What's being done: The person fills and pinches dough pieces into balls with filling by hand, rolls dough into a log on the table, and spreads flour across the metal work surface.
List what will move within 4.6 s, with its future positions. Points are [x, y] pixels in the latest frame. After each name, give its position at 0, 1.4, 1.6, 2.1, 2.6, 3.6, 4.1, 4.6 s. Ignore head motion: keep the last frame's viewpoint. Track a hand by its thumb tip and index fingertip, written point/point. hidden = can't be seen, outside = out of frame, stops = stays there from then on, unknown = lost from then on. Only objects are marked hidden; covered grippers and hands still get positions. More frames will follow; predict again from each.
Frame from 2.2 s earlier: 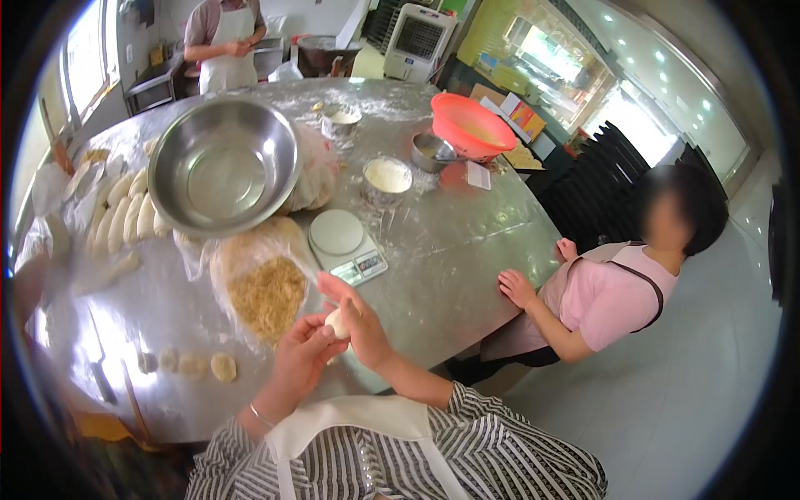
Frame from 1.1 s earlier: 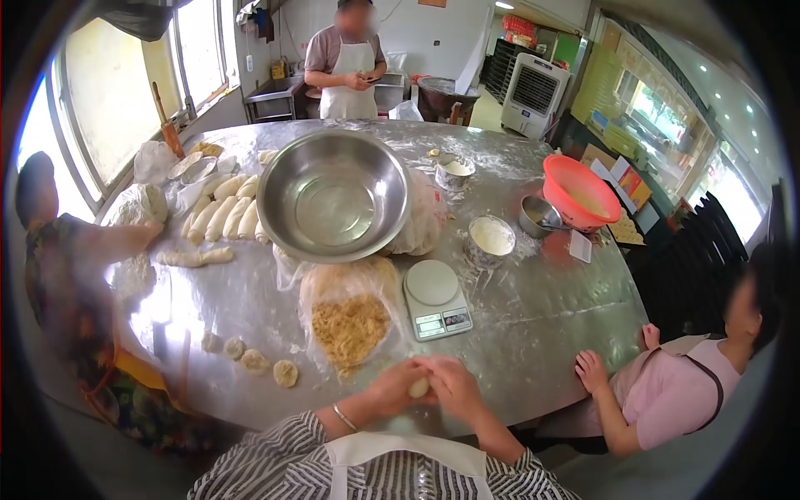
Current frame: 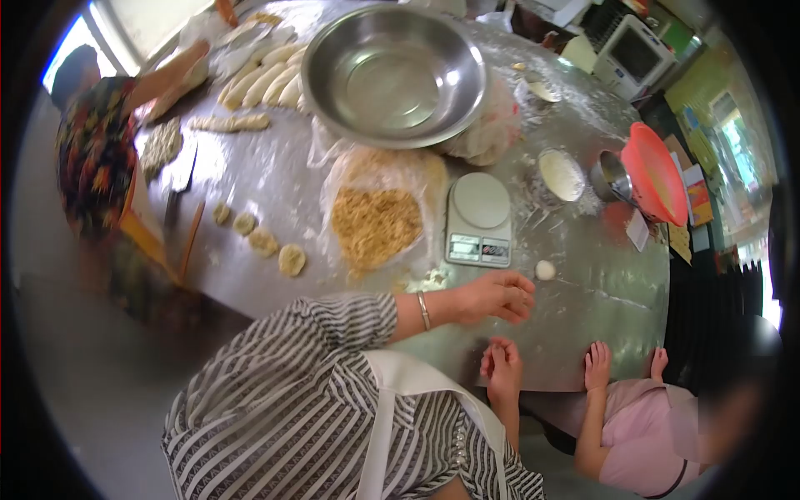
filled dough piece: [291, 260] [310, 278] [314, 280] [324, 275] [341, 271] [363, 276] [369, 273] [381, 277]
left hand: [527, 293]/[532, 293] [303, 275]/[309, 262] [307, 275]/[318, 265] [314, 275]/[327, 261] [327, 260]/[343, 256] [353, 268]/[368, 263] [359, 270]/[372, 261] [359, 270]/[377, 258]
right hand: [496, 344]/[491, 342] [400, 241]/[401, 223] [392, 239]/[393, 221] [397, 242]/[397, 228] [392, 242]/[387, 232] [338, 284]/[335, 235] [338, 270]/[347, 237] [346, 278]/[348, 238]

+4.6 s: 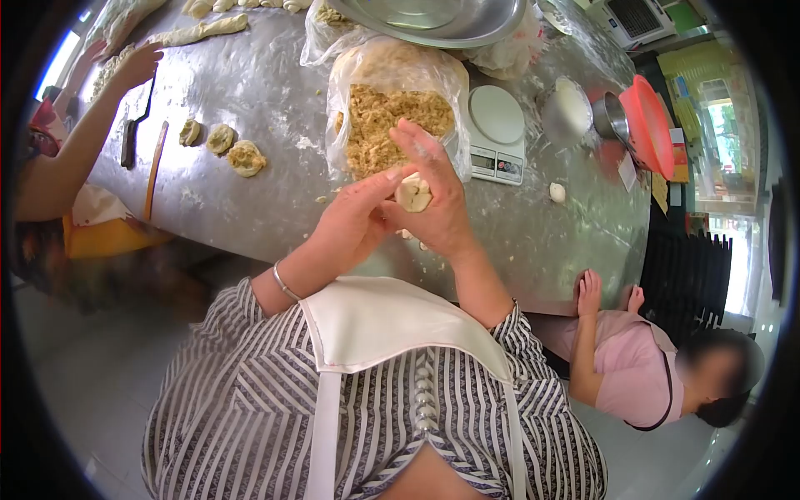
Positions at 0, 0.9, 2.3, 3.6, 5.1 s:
filled dough piece: [414, 192] [435, 187] [501, 120] [547, 184] [547, 201]
filled dough piece: [246, 157] [246, 157] [246, 157] [246, 157] [381, 222]
left hand: [404, 185]/[418, 170] [415, 179]/[426, 177] [370, 183]/[376, 181] [231, 181]/[236, 175] [376, 206]/[390, 197]
right hand: [382, 196]/[392, 144] [483, 150]/[428, 141] [549, 111]/[534, 106] [559, 175]/[547, 167] [354, 226]/[351, 175]

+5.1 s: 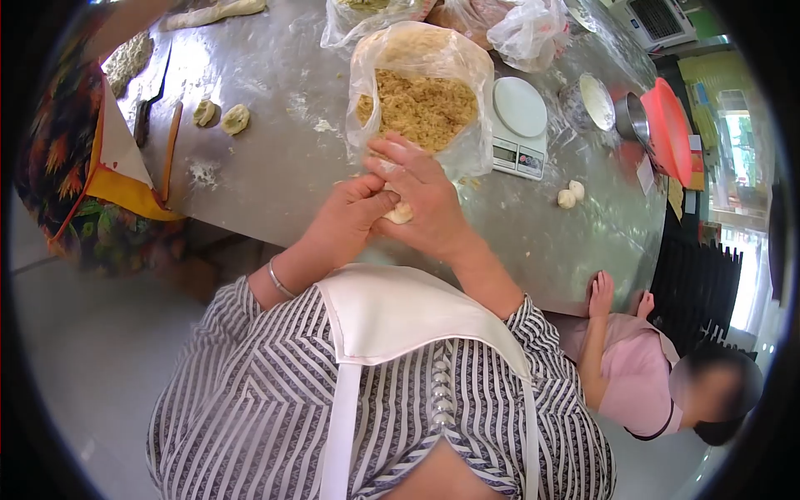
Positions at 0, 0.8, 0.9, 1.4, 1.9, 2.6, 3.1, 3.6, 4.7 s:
filled dough piece: [399, 210] [415, 190] [415, 188] [432, 190] [439, 198] [454, 197] [549, 206] hidden hidden
filled dough piece: [235, 119] [235, 119] [235, 119] [235, 119] [235, 119] [235, 119] [235, 119] [248, 124] [409, 142]
left hand: [395, 194]/[410, 185] [415, 188]/[432, 178] [416, 183]/[432, 167] [392, 178]/[422, 158] [433, 185]/[447, 175] [432, 191]/[444, 190] [219, 116]/[218, 111] [255, 121]/[241, 125] [412, 141]/[414, 130]
right hand: [372, 213]/[371, 161] [389, 193]/[400, 158] [388, 194]/[405, 148] [405, 186]/[406, 170] [462, 162]/[427, 145] [481, 174]/[435, 178] [575, 216]/[548, 207] [420, 151]/[421, 130] [430, 145]/[425, 141]

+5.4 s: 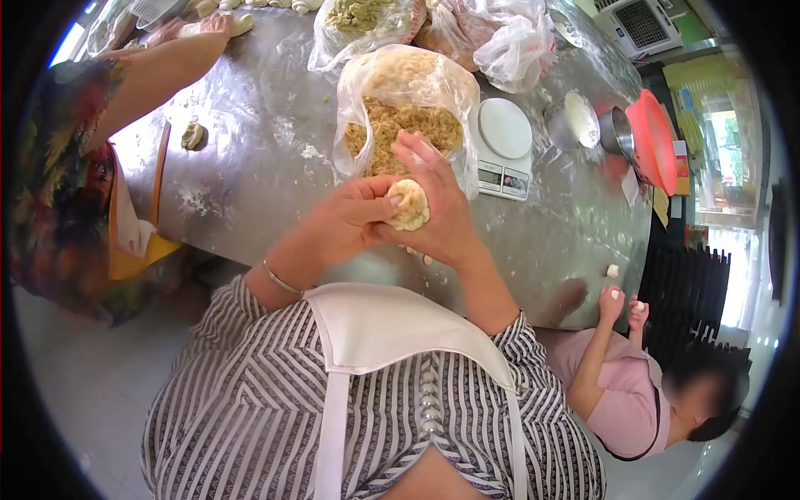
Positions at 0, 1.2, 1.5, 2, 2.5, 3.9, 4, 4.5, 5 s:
filled dough piece: [406, 205] [421, 210] [427, 212] [425, 221] [431, 208] [438, 211] [433, 217] [516, 142] [515, 123]
left hand: [398, 196]/[417, 188] [419, 212]/[424, 180] [420, 218]/[422, 189] [420, 213]/[431, 197] [414, 212]/[424, 198] [413, 212]/[426, 205] [416, 212]/[429, 209] [329, 190]/[335, 182] [233, 154]/[227, 144]
right hand: [377, 226]/[397, 149] [395, 208]/[402, 182] [404, 203]/[407, 192] [447, 183]/[419, 164] [478, 177]/[430, 171] [474, 176]/[425, 179] [462, 180]/[421, 196] [532, 121]/[512, 130] [565, 141]/[550, 136]

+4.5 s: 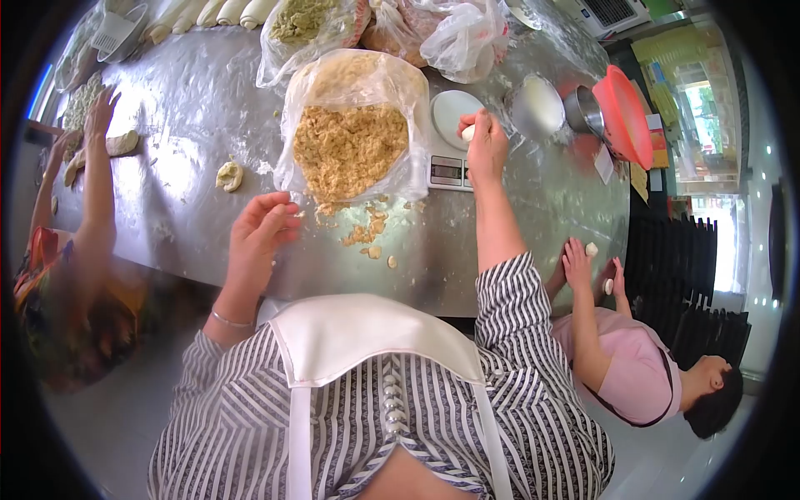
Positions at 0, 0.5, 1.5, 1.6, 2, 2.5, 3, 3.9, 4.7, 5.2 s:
filled dough piece: [470, 132] [468, 114] [470, 117] [481, 131] [510, 186] stops
filled dough piece: [229, 176] [229, 176] [231, 180] [228, 184] [235, 197] [259, 226] [306, 246] [335, 176] [360, 199] [362, 200]
left hand: [280, 206]/[286, 196] [192, 179]/[186, 170] [232, 184]/[219, 171] [234, 188]/[218, 174] [237, 201]/[244, 183] [238, 211]/[267, 200] [304, 235]/[321, 226] [340, 174]/[344, 162] [353, 190]/[363, 175] [353, 197]/[373, 176]
right hand: [483, 109]/[464, 121] [522, 126]/[506, 123] [458, 123]/[470, 106] [469, 134]/[480, 118] [508, 172]/[517, 162] [351, 193]/[350, 169] [356, 178]/[357, 168] [356, 186]/[351, 168] [336, 214]/[344, 160] [335, 204]/[347, 172]

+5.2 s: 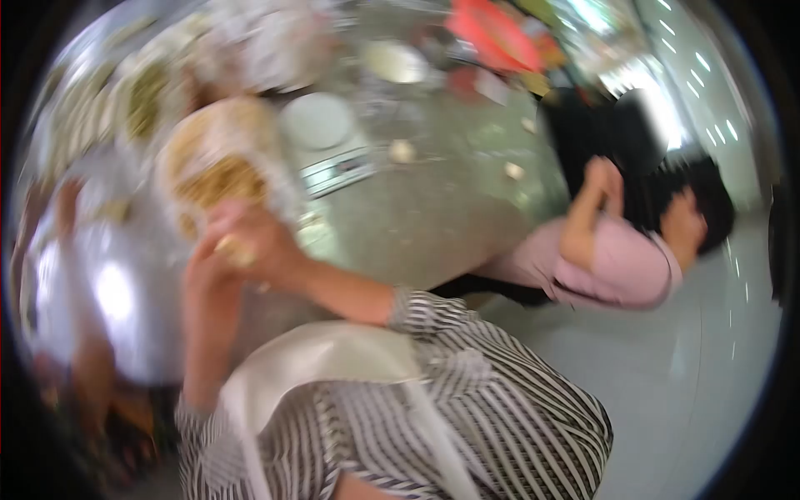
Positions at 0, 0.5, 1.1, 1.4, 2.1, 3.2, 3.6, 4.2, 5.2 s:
filled dough piece: [235, 250] [240, 255] [247, 261] [249, 254] hidden [260, 269] [265, 267] [268, 258] [433, 198]
left hand: [228, 251]/[239, 222] [233, 254]/[240, 230] [249, 267]/[250, 244] [253, 260]/[250, 229] [235, 261]/[244, 234] [243, 263]/[252, 248] [243, 262]/[258, 247] [244, 265]/[257, 252] [216, 293]/[220, 291]
right hand: [222, 263]/[217, 231] [232, 270]/[229, 237] [232, 266]/[228, 249] [230, 270]/[211, 221] [233, 253]/[235, 244] [255, 227]/[234, 242] [265, 222]/[235, 245] [274, 214]/[235, 231] [449, 187]/[430, 191]

